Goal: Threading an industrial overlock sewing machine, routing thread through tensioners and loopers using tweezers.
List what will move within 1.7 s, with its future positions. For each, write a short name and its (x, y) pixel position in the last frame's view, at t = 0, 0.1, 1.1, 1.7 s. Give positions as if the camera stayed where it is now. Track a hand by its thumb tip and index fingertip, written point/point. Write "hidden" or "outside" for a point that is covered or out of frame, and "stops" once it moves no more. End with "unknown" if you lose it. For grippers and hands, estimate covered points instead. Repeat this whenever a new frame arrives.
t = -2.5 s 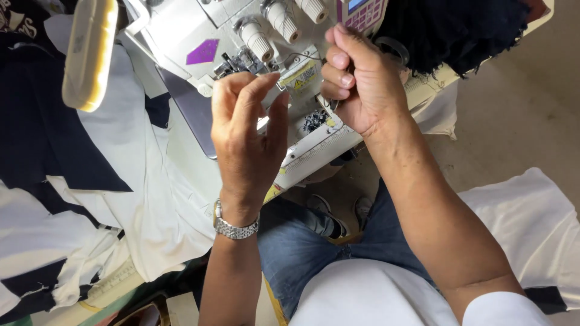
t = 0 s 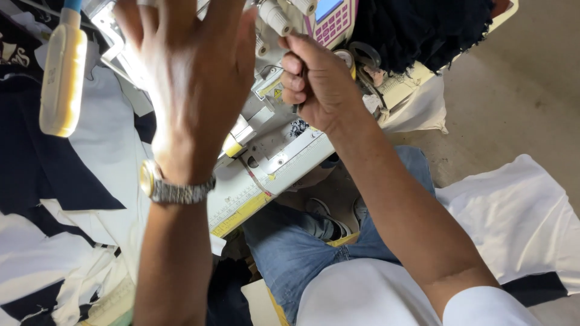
metal tweezers: (300, 88) (304, 78) (313, 71) (324, 89)
right hand: (286, 41)/(285, 44) (292, 34)/(287, 42) (309, 21)/(289, 37) (329, 93)/(318, 99)

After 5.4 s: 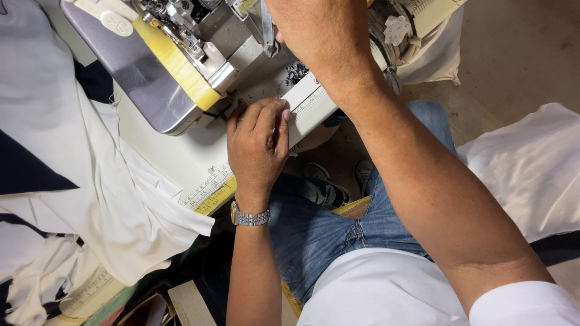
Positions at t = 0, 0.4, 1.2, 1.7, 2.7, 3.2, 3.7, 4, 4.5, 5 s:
metal tweezers: hidden hidden (336, 46) (350, 40) outside outside outside outside outside (339, 47)
hinged looper cover: (250, 13) (250, 13) (250, 13) (250, 13) (276, 9) (298, 41) (294, 62) stops
left hand: (287, 111)/(285, 104) (283, 114)/(286, 110) (294, 65)/(285, 42) (294, 54)/(301, 57) (307, 65)/(246, 33) (344, 102)/(297, 61) (172, 167)/(192, 174) (105, 74)/(100, 62) (107, 62)/(115, 71) (288, 114)/(271, 95)

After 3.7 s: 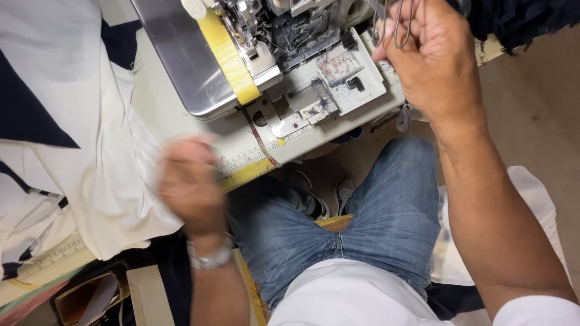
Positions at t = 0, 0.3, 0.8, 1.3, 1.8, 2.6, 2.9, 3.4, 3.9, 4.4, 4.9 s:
metal tweezers: (380, 13) (376, 6) (376, 9) (376, 78) (368, 78) (396, 38) outside outside outside (361, 31) outside
left hand: (193, 150)/(211, 161) (132, 39)/(131, 26) (137, 28)/(143, 39) (323, 127)/(311, 106) (336, 82)/(343, 82) (309, 109)/(316, 107) (250, 126)/(254, 124) (259, 124)/(262, 125) stops
right hand: (389, 29)/(392, 33) outside/(375, 4) (385, 23)/(384, 30) (376, 86)/(377, 90) (368, 86)/(367, 90) (403, 38)/(399, 47) (368, 2)/(381, 11) (371, 1)/(385, 11) (366, 4)/(383, 6) (367, 43)/(372, 51) (396, 3)/(394, 11)

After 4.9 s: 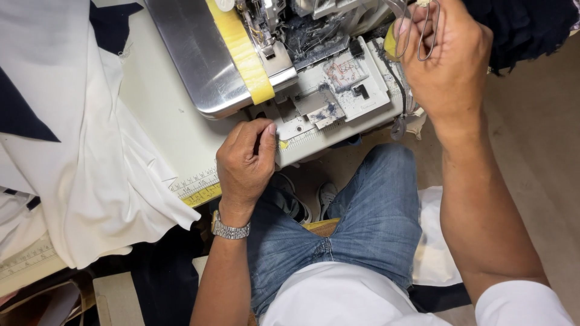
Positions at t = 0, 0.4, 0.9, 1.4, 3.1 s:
metal tweezers: (400, 11) (403, 19) (396, 31) (391, 18) hidden
left hand: (271, 126)/(273, 129) (303, 120)/(302, 105) (369, 24)/(347, 18) (354, 6)/(353, 10) (337, 6)/(328, 34)
right hand: (414, 16)/(411, 23) (405, 19)/(408, 33) (398, 16)/(396, 39) (397, 33)/(401, 31) unknown

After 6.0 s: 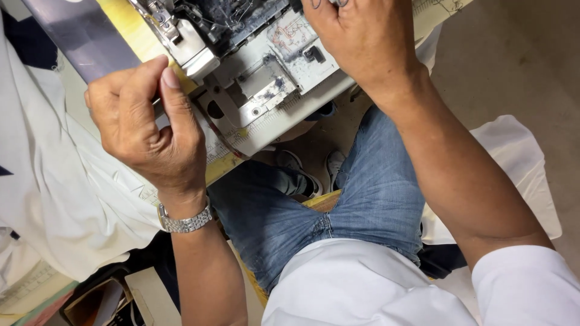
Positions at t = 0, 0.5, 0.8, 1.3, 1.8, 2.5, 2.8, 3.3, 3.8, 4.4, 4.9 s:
left hand: (160, 71)/(161, 59) (163, 67)/(170, 63) (163, 68)/(168, 62) (162, 72)/(164, 63) (158, 75)/(167, 71) (168, 84)/(175, 100) (170, 84)/(174, 104) (169, 84)/(174, 104) (169, 86)/(174, 107) (171, 85)/(174, 106) (174, 87)/(175, 112)

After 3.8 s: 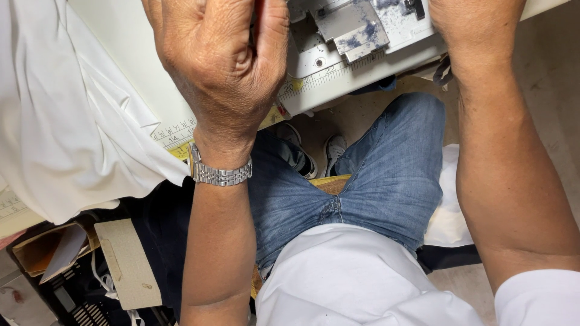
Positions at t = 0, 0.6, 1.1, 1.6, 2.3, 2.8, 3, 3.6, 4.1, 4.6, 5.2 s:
left hand: outside/(253, 22) outside/(254, 21) outside/(252, 29) outside/(251, 35) outside/(245, 52) outside/(248, 50) outside/(246, 52) outside/(246, 55) outside/(244, 59) outside/(242, 63) unknown
right hand: (506, 28)/(522, 43) (513, 35)/(527, 50) (514, 40)/(526, 53) (512, 43)/(522, 56) (505, 46)/(513, 57) (498, 48)/(505, 58) (494, 51)/(498, 61) (480, 57)/(483, 66) (470, 56)/(471, 65) (455, 54)/(455, 62) outside

